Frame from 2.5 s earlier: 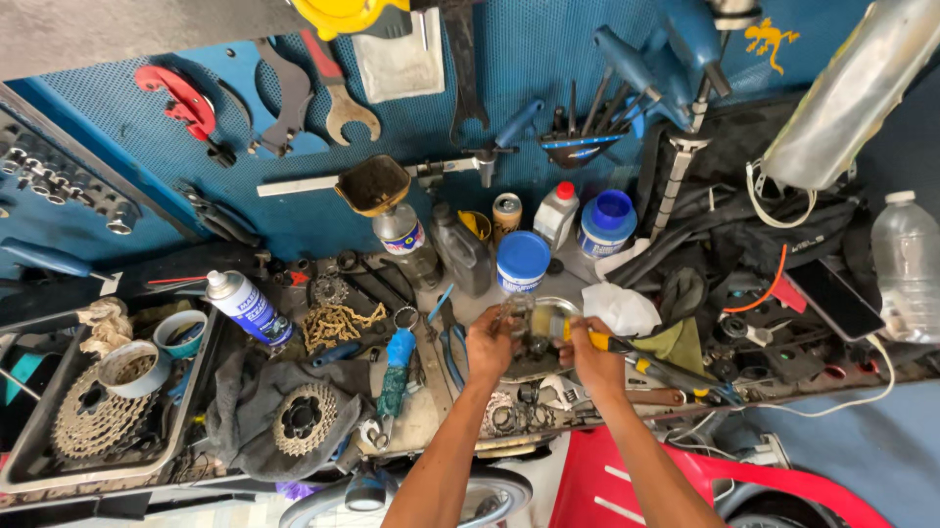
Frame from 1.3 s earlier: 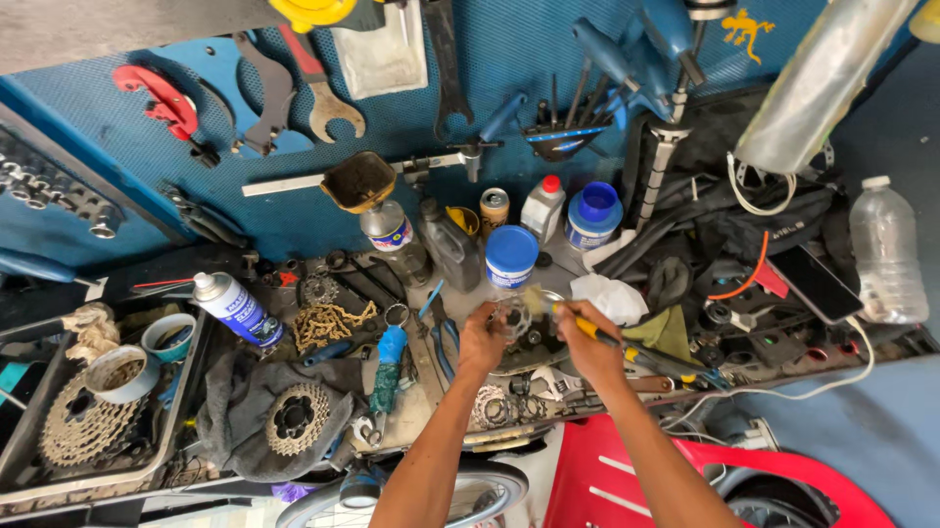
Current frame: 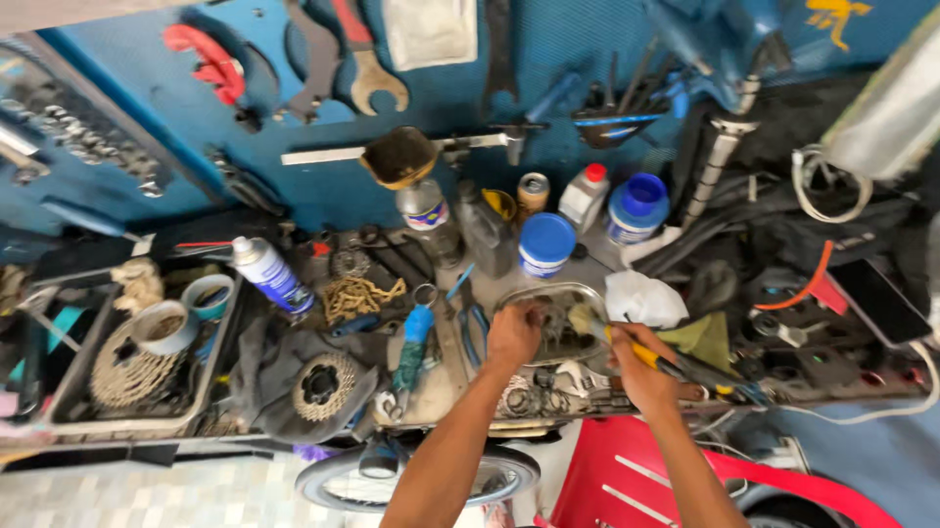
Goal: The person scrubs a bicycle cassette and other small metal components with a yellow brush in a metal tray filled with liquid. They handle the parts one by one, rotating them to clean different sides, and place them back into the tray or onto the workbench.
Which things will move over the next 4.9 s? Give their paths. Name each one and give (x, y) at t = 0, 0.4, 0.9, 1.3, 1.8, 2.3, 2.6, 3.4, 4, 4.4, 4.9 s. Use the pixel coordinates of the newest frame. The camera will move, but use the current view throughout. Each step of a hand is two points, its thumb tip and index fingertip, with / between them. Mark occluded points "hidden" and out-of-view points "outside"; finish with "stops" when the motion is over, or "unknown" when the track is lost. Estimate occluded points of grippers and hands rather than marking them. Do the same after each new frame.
yellow-handled brush: (624, 343) (606, 333) (582, 335) (602, 333) (606, 336) (609, 336) (613, 336) (623, 337) (633, 336) stops
silver cassette sprocket: (538, 317) (356, 333) (322, 388) stops
small silver sprocket: (515, 396) (515, 396) (515, 396) (515, 396) (515, 396) (501, 369) (511, 327) (538, 334) hidden hidden hidden
smaller silver sprocket: hidden hidden hidden hidden hidden (515, 398) (515, 398) (529, 362) (539, 334) (540, 332) (535, 327)
left hand: (540, 307)/(544, 299) (349, 332)/(347, 327) (292, 381)/(285, 381) (417, 355)/(404, 340) (502, 375)/(500, 368) (490, 353)/(489, 351) (502, 309)/(500, 304) (547, 404)/(512, 365) (525, 342)/(514, 327) (529, 327)/(516, 295) (549, 388)/(552, 362)
right hand: (616, 336)/(611, 332) (595, 323)/(590, 323) (573, 326)/(568, 325) (585, 322)/(583, 322) (593, 327)/(589, 327) (597, 326)/(593, 328) (600, 325)/(595, 329) (610, 325)/(606, 324) (621, 325)/(616, 325) stops

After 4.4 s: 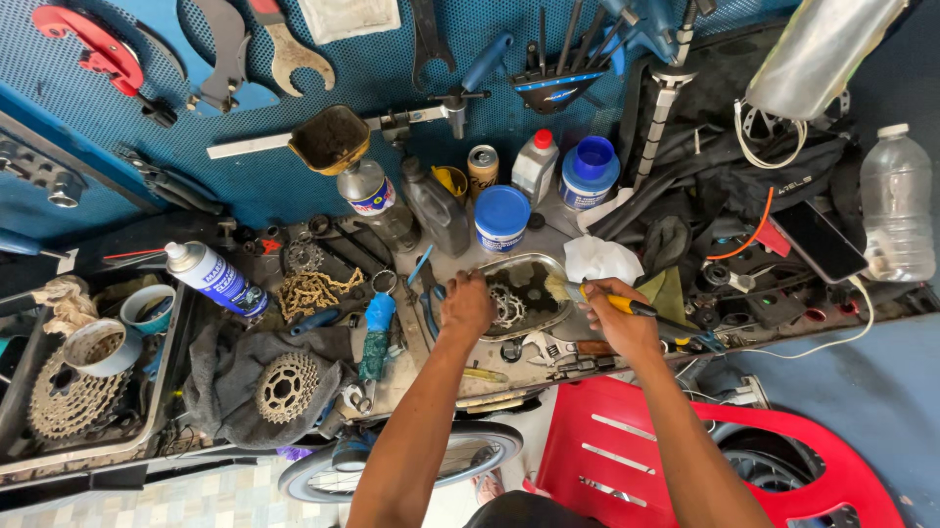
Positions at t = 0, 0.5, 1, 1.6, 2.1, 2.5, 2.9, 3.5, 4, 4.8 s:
yellow-handled brush: (602, 299) (596, 302) (598, 304) (600, 303) (594, 297) (585, 293) (571, 303) (547, 289) (523, 296) (536, 286)
small silver sprocket: hidden hidden hidden hidden hidden (509, 327) (514, 328) (486, 290) stops
thin metal spacer ring: hidden hidden (524, 345) (498, 326) (510, 304) hidden hidden hidden hidden hidden
left hand: (492, 303)/(477, 272) (518, 361)/(518, 336) (511, 370)/(526, 336) (511, 328)/(500, 323) (520, 305)/(519, 293) (512, 347)/(512, 293) (511, 344)/(505, 304) (475, 287)/(479, 271) (473, 287)/(467, 279) (465, 296)/(467, 278)
right hand: (588, 290)/(583, 290) (585, 293)/(579, 295) (586, 293)/(579, 295) (587, 296)/(581, 297) (581, 292)/(576, 294) (573, 292)/(574, 292) (556, 294)/(558, 292) (532, 289)/(541, 279) (513, 302)/(519, 291) (516, 280)/(519, 281)

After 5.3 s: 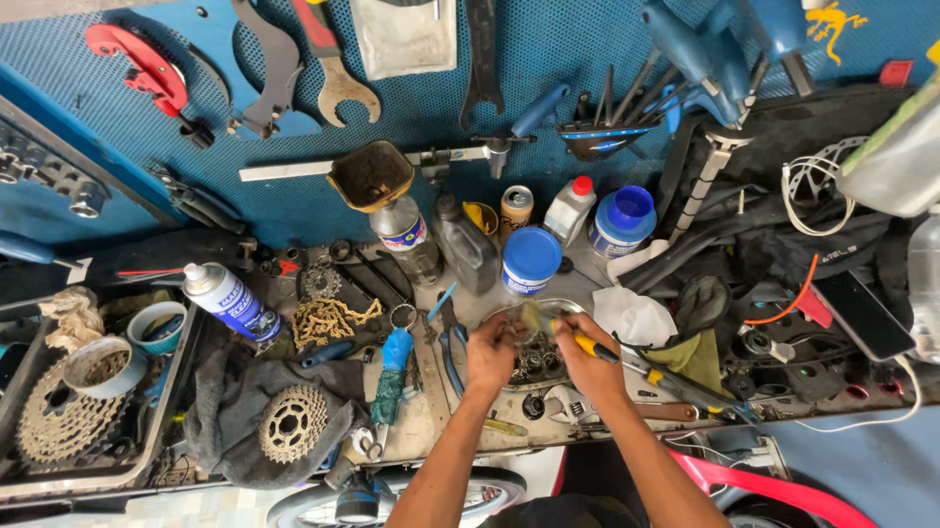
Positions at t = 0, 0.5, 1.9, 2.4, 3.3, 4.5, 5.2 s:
left hand: (509, 332)/(513, 313) (508, 335)/(509, 320) (520, 341)/(511, 315) (513, 340)/(511, 321) (515, 328)/(518, 324) (496, 313)/(521, 322) (505, 338)/(507, 325)
right hand: (561, 328)/(561, 333) (562, 336)/(556, 336) (569, 334)/(571, 329) (569, 336)/(573, 329) (563, 327)/(566, 325) (572, 344)/(577, 333) (555, 329)/(554, 322)

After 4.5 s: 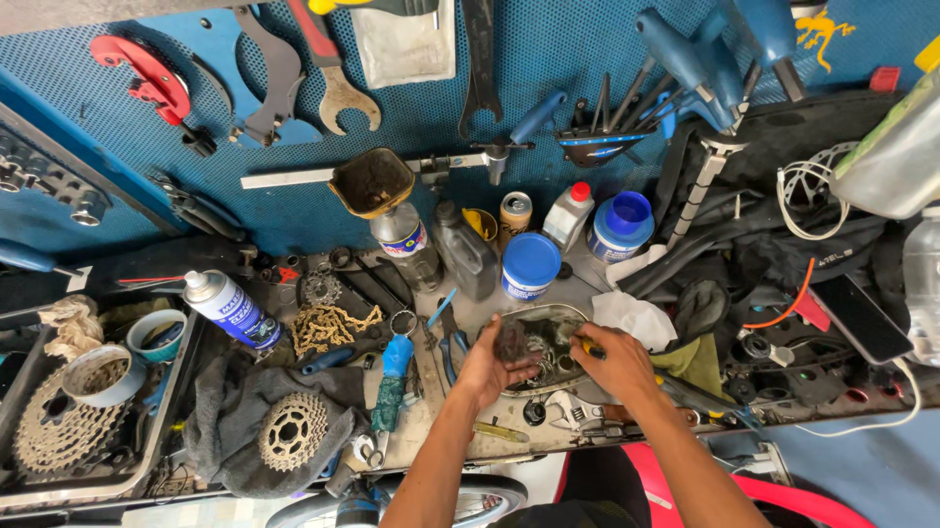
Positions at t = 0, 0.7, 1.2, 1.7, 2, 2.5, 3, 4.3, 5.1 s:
yellow-handled brush: (582, 342) (574, 337) (562, 334) (557, 362) (557, 360) (588, 342) (594, 337) (578, 333) (602, 334)
small silver sprocket: (511, 343) (513, 340) (519, 330) (513, 323) (516, 325) (512, 330) (508, 325) (510, 326) (526, 343)
left hand: (496, 317)/(521, 326) (505, 342)/(507, 329) (513, 333)/(515, 322) (504, 322)/(501, 310) (506, 326)/(513, 317) (502, 324)/(499, 322) (508, 337)/(495, 323) (513, 326)/(516, 316) (513, 342)/(515, 327)
right hand: (572, 347)/(577, 336) (555, 332)/(553, 325) (555, 332)/(558, 331) (546, 352)/(548, 345) (547, 355)/(547, 346) (573, 341)/(576, 330) (584, 335)/(596, 333) (562, 325)/(562, 334) (582, 322)/(578, 330)

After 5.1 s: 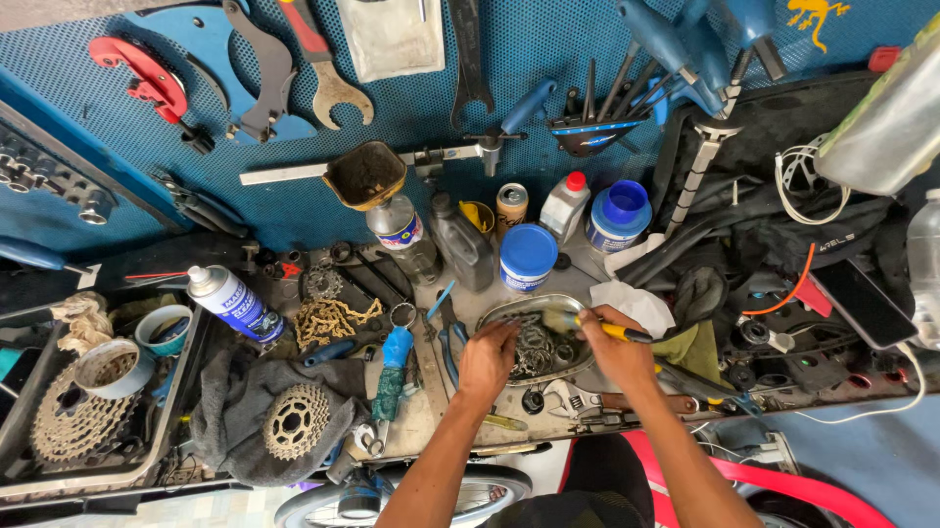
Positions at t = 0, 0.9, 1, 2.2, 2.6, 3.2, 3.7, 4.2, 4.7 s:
yellow-handled brush: (599, 327) (565, 360) (562, 347) (555, 369) (588, 334) (558, 331) (587, 336) (607, 343) (596, 337)
small silver sprocket: (524, 337) (516, 315) (517, 315) (501, 309) (505, 320) (513, 325) (518, 321) (532, 316) hidden
left hand: (512, 336)/(514, 321) (503, 316)/(509, 308) (502, 320)/(511, 313) (493, 323)/(492, 317) (500, 316)/(499, 318) (519, 331)/(521, 326) (514, 320)/(508, 305) (542, 315)/(546, 301) (526, 324)/(532, 318)
right hand: (579, 316)/(576, 324) (550, 342)/(554, 341) (547, 347)/(550, 344) (538, 361)/(541, 364) (574, 331)/(582, 327) (548, 319)/(549, 326) (568, 324)/(567, 335) (594, 330)/(589, 331) (583, 331)/(584, 334)

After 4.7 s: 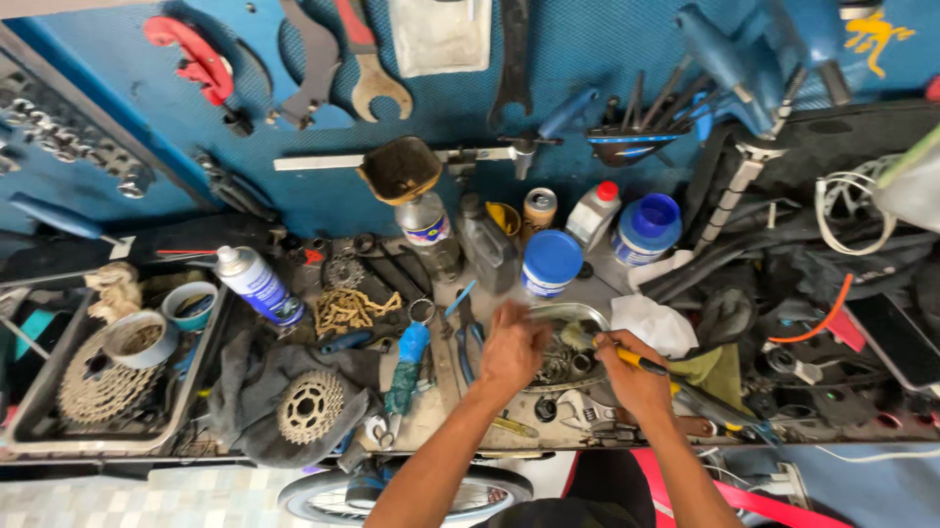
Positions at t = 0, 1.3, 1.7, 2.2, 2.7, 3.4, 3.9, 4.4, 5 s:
yellow-handled brush: (614, 351) (616, 337) (628, 354) (623, 348) (611, 352) (601, 339) (575, 360) (587, 369) (605, 353)
smaller silver sprocket: hidden hidden (554, 360) (546, 334) (532, 326) (538, 330) (542, 327) (527, 341) (527, 337)
left hand: (544, 331)/(550, 325) (533, 361)/(536, 343) (556, 376)/(550, 333) (548, 347)/(546, 337) (528, 325)/(528, 314) (535, 331)/(539, 320) (523, 334)/(527, 319) (524, 331)/(523, 329) (532, 347)/(530, 324)
right hand: (601, 343)/(601, 346) (601, 327)/(605, 328) (613, 341)/(616, 343) (609, 341)/(612, 341) (598, 343)/(602, 350) (583, 324)/(581, 336) (565, 352)/(572, 358) (571, 363)/(577, 359) (595, 347)/(603, 347)

